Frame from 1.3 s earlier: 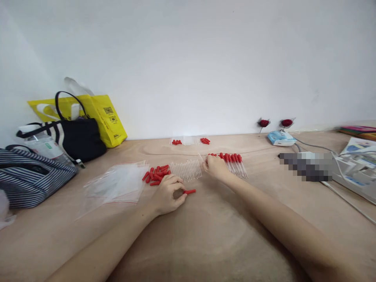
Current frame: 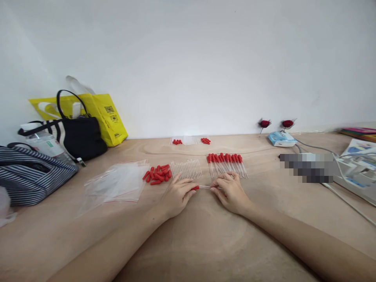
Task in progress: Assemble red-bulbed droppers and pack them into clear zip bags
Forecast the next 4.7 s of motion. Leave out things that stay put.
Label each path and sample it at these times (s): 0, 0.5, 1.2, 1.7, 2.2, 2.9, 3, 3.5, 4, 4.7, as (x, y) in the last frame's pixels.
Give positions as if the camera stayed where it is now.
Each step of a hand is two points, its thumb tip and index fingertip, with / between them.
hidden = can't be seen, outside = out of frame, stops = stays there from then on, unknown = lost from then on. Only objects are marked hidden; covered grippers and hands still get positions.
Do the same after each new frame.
red rubber bulb: (195, 188) (192, 186) (197, 195) (196, 193) (216, 158) (207, 160) (204, 160) stops
clear glass dropper tube: (206, 186) (201, 189) (205, 194) (204, 193) (219, 165) (210, 166) (208, 167) (206, 168) (207, 170) (208, 172)
red rubber bulb: hidden hidden hidden hidden hidden hidden hidden hidden (159, 172) (189, 192)
clear glass dropper tube: hidden hidden hidden hidden hidden hidden hidden hidden (200, 166) (211, 188)
left hand: (194, 191)/(200, 188) (195, 187)/(196, 191) (198, 196)/(199, 199) (196, 193)/(198, 195) (187, 186)/(189, 172) (180, 181)/(181, 173) (179, 179)/(179, 171) (169, 178)/(166, 171) (168, 168)/(168, 169) (190, 194)/(193, 186)
right hand: (213, 188)/(213, 191) (210, 194)/(203, 193) (209, 194)/(205, 196) (208, 195)/(208, 195) (217, 164)/(218, 162) (213, 164)/(212, 163) (212, 163)/(212, 164) (207, 166)/(208, 166) (203, 168)/(204, 170) (221, 189)/(222, 190)

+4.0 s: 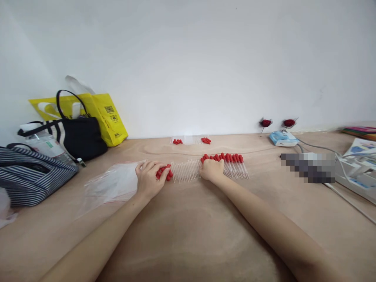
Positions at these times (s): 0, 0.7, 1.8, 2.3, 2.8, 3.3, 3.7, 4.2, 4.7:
red rubber bulb: (160, 172) (190, 192) (195, 187) (195, 194) (196, 196) (196, 190) (217, 158) hidden hidden
clear glass dropper tube: (200, 166) (212, 189) (205, 188) (205, 194) (204, 195) (205, 192) hidden hidden hidden
left hand: (168, 168)/(168, 169) (191, 195)/(193, 187) (196, 189)/(198, 189) (198, 196)/(199, 198) (200, 197)/(200, 199) (197, 192)/(200, 187) (176, 180)/(174, 170) (172, 176)/(173, 174) (166, 172)/(169, 166)
right hand: (203, 168)/(205, 170) (222, 189)/(223, 190) (213, 190)/(212, 193) (215, 194)/(213, 196) (213, 194)/(208, 198) (210, 192)/(212, 195) (217, 163)/(218, 162) (207, 165)/(208, 168) (200, 167)/(202, 170)

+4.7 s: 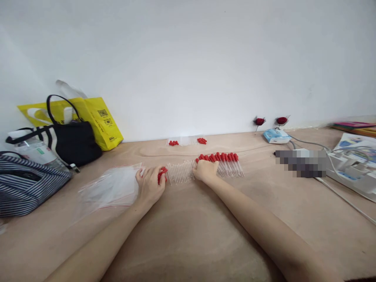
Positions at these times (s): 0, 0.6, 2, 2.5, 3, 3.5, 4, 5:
red rubber bulb: (160, 176) (190, 192) (190, 186) (192, 192) (193, 193) (191, 193) (197, 164) (197, 162)
clear glass dropper tube: (194, 166) (206, 186) (200, 188) (201, 192) (199, 192) (199, 193) (204, 171) hidden
left hand: (162, 174)/(165, 168) (184, 195)/(191, 186) (190, 187)/(194, 188) (193, 193)/(195, 195) (194, 194)/(197, 197) (190, 193)/(194, 194) (177, 182)/(177, 170) (167, 179)/(166, 181)
right hand: (196, 168)/(199, 170) (216, 187)/(219, 189) (207, 193)/(205, 194) (210, 192)/(206, 197) (204, 192)/(202, 196) (204, 195)/(204, 195) (204, 174)/(205, 177) (196, 168)/(199, 169)

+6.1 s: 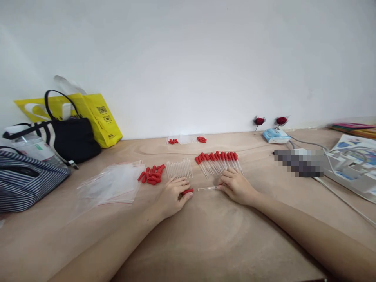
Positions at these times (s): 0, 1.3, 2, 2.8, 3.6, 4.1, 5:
red rubber bulb: (187, 191) (187, 187) (187, 189) (189, 193) (192, 174) (215, 156) hidden
clear glass dropper tube: (207, 188) (197, 189) (197, 191) (197, 192) (202, 177) hidden hidden
left hand: (191, 195)/(194, 188) (190, 189)/(191, 191) (190, 189)/(191, 191) (192, 193)/(194, 195) (184, 184)/(185, 173) (168, 181)/(167, 174) (161, 175)/(160, 176)
right hand: (218, 186)/(220, 189) (204, 194)/(202, 196) (204, 195)/(201, 197) (200, 192)/(198, 195) (207, 178)/(205, 181) (214, 159)/(215, 158) (193, 169)/(195, 172)

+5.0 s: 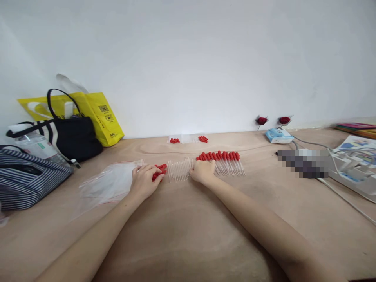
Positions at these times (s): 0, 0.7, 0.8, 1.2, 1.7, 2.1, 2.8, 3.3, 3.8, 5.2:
red rubber bulb: (156, 175) (193, 189) (192, 190) (193, 189) (192, 185) (188, 183) (193, 192) (192, 189) (197, 161) (195, 158)
clear glass dropper tube: (191, 166) (208, 187) (209, 189) (204, 190) (204, 185) (198, 185) (201, 192) (200, 191) (200, 168) hidden
left hand: (162, 174)/(161, 175) (187, 192)/(193, 191) (188, 193)/(194, 190) (193, 190)/(196, 189) (193, 187)/(195, 188) (191, 183)/(193, 183) (196, 193)/(196, 197) (192, 188)/(194, 189) (165, 173)/(165, 168) (171, 173)/(169, 174)
right hand: (194, 169)/(196, 171) (217, 185)/(221, 186) (219, 187)/(222, 188) (211, 188)/(208, 190) (211, 185)/(210, 187) (203, 191)/(201, 191) (207, 191)/(205, 195) (205, 194)/(205, 196) (200, 168)/(200, 166) (202, 172)/(203, 172)

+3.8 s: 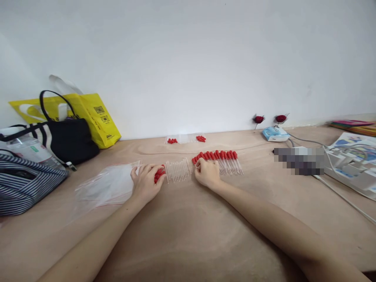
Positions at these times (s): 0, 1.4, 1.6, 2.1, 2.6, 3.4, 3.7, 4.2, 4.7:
red rubber bulb: hidden (171, 172) (190, 190) (193, 193) (192, 190) (189, 190) (192, 194) (189, 192) (192, 169)
clear glass dropper tube: hidden (192, 168) (206, 187) (205, 190) (203, 189) (197, 191) (199, 193) (198, 192) (202, 178)
left hand: (163, 174)/(163, 170) (169, 174)/(167, 175) (185, 192)/(186, 191) (194, 195)/(197, 190) (191, 192)/(195, 192) (190, 191)/(194, 193) (193, 195)/(197, 196) (191, 194)/(193, 194) (182, 184)/(178, 166)
right hand: (199, 168)/(198, 167) (201, 172)/(202, 173) (216, 186)/(218, 189) (212, 194)/(208, 190) (211, 189)/(211, 192) (204, 194)/(203, 198) (204, 193)/(201, 196) (203, 194)/(201, 194) (208, 182)/(208, 186)

